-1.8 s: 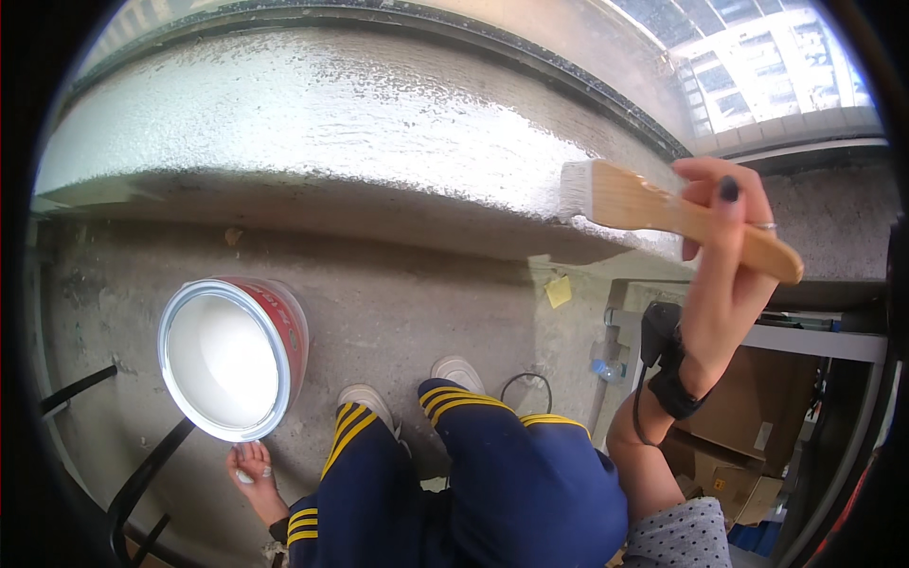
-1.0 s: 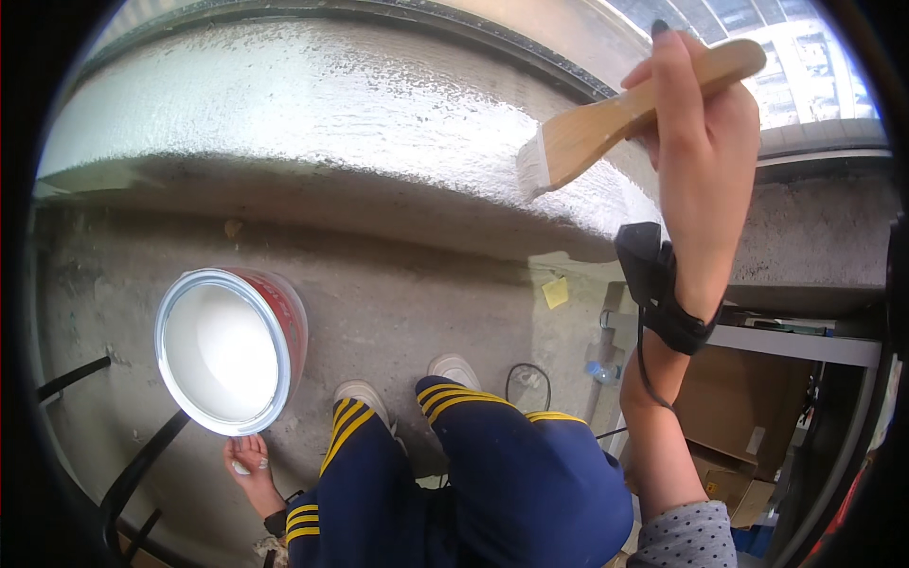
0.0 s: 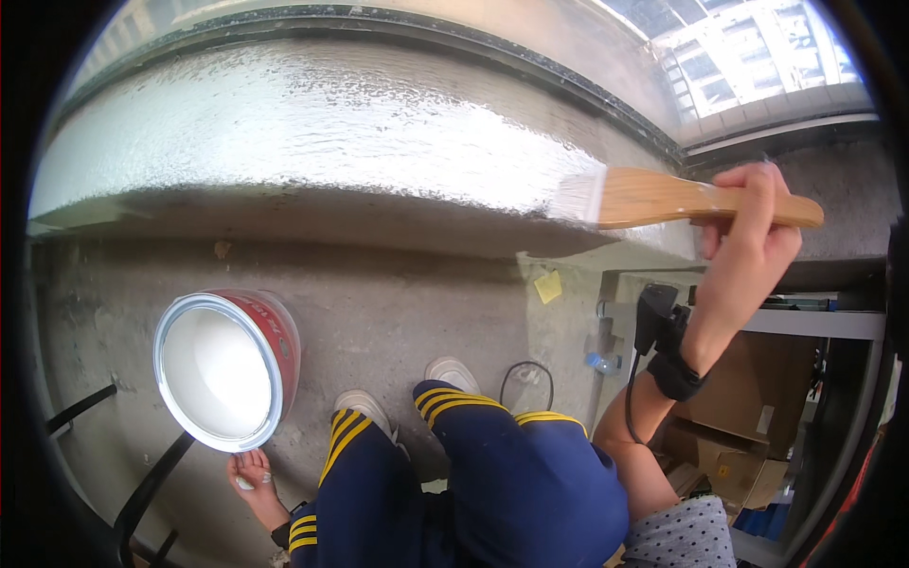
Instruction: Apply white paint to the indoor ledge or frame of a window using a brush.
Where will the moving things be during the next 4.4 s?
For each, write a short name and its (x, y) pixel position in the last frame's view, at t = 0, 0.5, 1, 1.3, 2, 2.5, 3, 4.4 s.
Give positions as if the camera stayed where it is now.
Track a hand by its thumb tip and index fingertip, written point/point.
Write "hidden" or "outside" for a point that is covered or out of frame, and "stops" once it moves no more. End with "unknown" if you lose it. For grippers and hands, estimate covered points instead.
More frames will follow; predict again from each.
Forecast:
wooden-handled paintbrush: (676, 200) (658, 187) (645, 152) (428, 158) (213, 317) (229, 294) (226, 299) (242, 305)
left hand: (227, 456)/(232, 446) (228, 456)/(232, 447) (228, 458)/(233, 450) (231, 455)/(234, 444) (221, 464)/(224, 426) (226, 489)/(216, 448) (241, 456)/(243, 432) (235, 457)/(232, 441)
right hand: (751, 162)/(713, 182) (722, 136)/(679, 161) (712, 91)/(665, 118) (541, 91)/(511, 117) (218, 306)/(212, 296) (223, 278)/(218, 274) (225, 295)/(220, 291) (305, 261)/(288, 265)

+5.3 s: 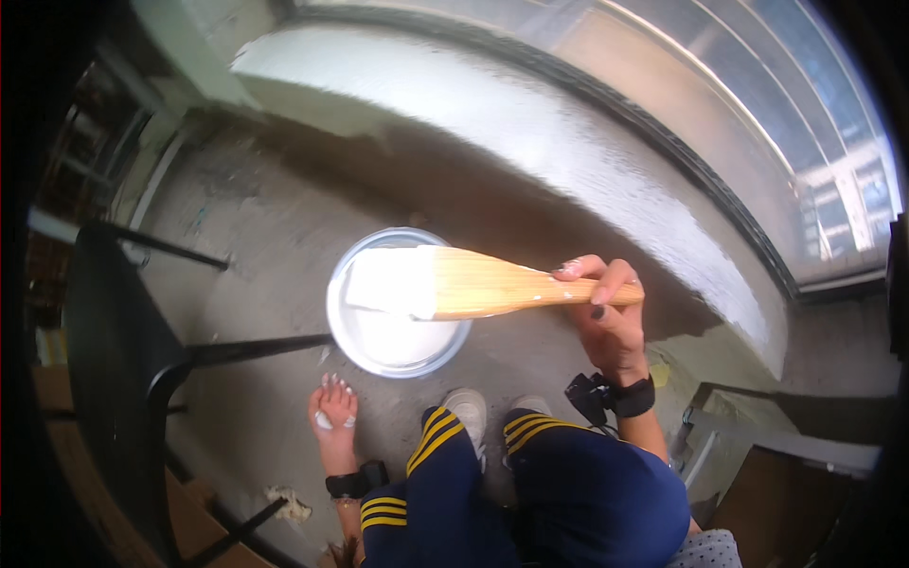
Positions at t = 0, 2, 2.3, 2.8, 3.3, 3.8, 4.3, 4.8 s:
wooden-handled paintbrush: (497, 285) (788, 365) (779, 390) (785, 386) (801, 370) (796, 401) (790, 411) (809, 346)
left hand: (316, 391)/(323, 376) (299, 408)/(278, 384) (260, 382)/(263, 365) (280, 378)/(277, 353) (262, 362)/(270, 348) (278, 363)/(288, 345) (284, 385)/(285, 360) (279, 373)/(285, 354)
right hand: (591, 309)/(594, 300) (778, 395)/(786, 390) (769, 424)/(776, 418) (779, 411)/(784, 408) (805, 385)/(807, 379) (805, 407)/(799, 408) (794, 412)/(790, 416) (824, 336)/(808, 351)

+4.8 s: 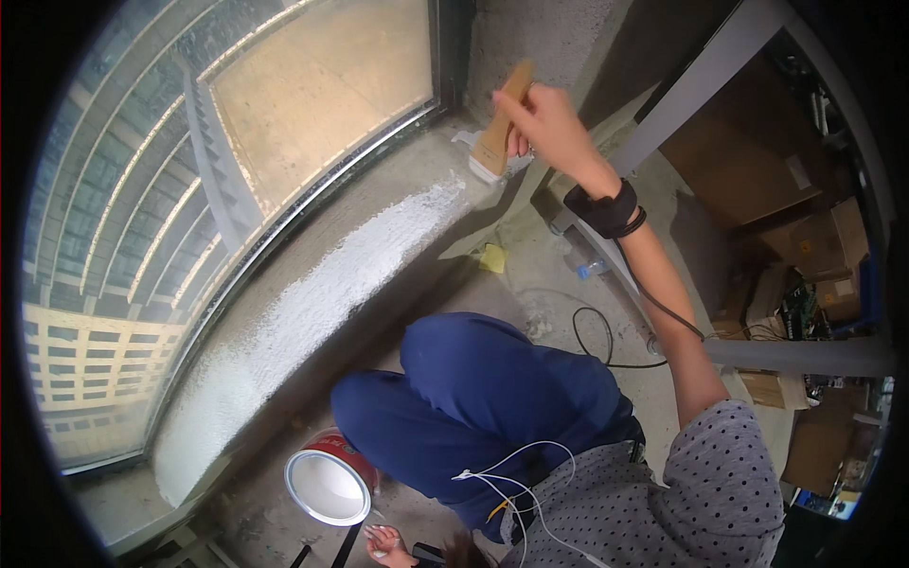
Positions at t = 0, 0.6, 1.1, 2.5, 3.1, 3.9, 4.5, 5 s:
wooden-handled paintbrush: (501, 125) (503, 127) (505, 128) (472, 130) (493, 145) (299, 506) (302, 469) (261, 464)
left hand: (378, 541)/(368, 532) (373, 540)/(368, 527) (371, 534)/(364, 521) (379, 534)/(372, 522) (368, 538)/(364, 526) (421, 554)/(413, 548) (432, 558)/(423, 551) (419, 550)/(412, 542)
right hand: (496, 98)/(512, 120) (505, 125)/(519, 122) (494, 117)/(508, 141) (454, 141)/(476, 139) (477, 131)/(496, 157) (307, 511)/(305, 504) (283, 466)/(296, 460) (235, 424)/(243, 433)

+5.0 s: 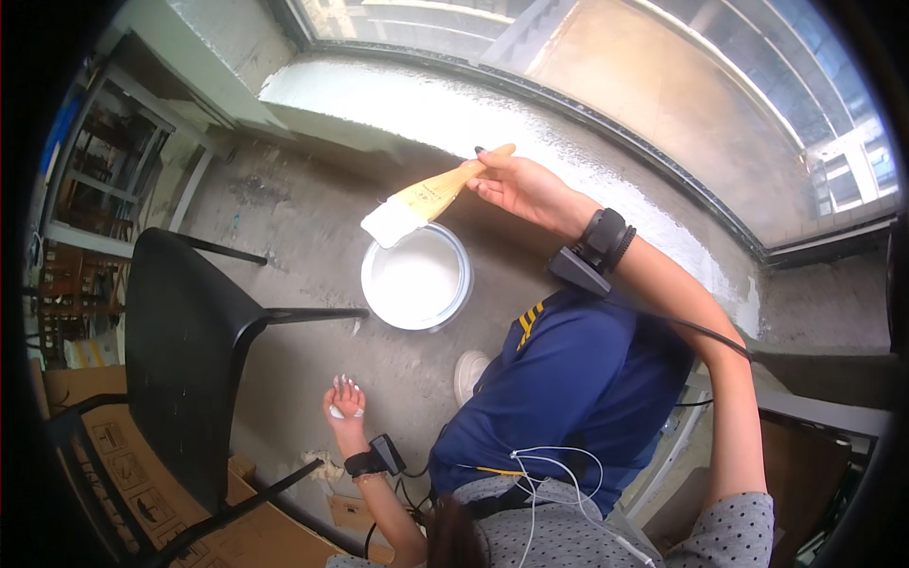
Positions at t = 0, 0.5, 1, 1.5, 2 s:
wooden-handled paintbrush: (435, 193) (772, 173) (782, 311) (776, 273) (767, 259)
left hand: (330, 387)/(334, 376) (325, 366)/(331, 356) (328, 345)/(335, 333) (327, 356)/(332, 342) (302, 362)/(310, 347)
right hand: (482, 153)/(469, 164) (805, 208)/(799, 205) (799, 308)/(790, 308) (794, 263)/(781, 275) (789, 253)/(777, 263)

